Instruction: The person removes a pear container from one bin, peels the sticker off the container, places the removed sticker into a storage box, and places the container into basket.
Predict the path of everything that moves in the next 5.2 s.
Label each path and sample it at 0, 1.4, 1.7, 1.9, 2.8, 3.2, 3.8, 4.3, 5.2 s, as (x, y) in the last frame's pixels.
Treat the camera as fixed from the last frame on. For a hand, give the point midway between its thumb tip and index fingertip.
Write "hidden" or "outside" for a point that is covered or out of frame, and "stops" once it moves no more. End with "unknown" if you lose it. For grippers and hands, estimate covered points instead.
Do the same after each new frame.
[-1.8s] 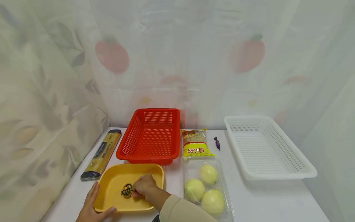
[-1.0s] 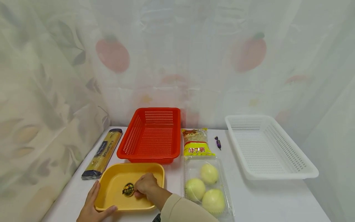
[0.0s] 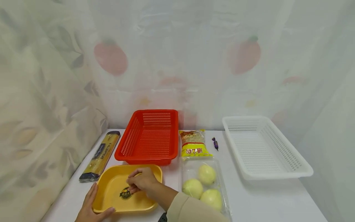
right hand: (123, 180) (144, 178) (154, 177) (162, 176) (193, 179) (209, 179) (220, 177) (220, 179) (209, 182)

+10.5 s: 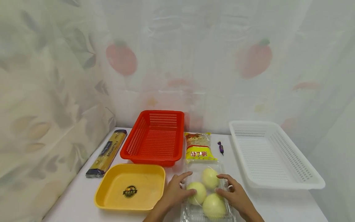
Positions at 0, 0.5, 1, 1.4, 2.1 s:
clear plastic container of pears: (207, 194) (208, 192) (208, 185) (202, 172) (186, 150)
left hand: (191, 183) (192, 181) (192, 173) (186, 163) (170, 139)
right hand: (213, 184) (214, 182) (214, 175) (209, 165) (192, 141)

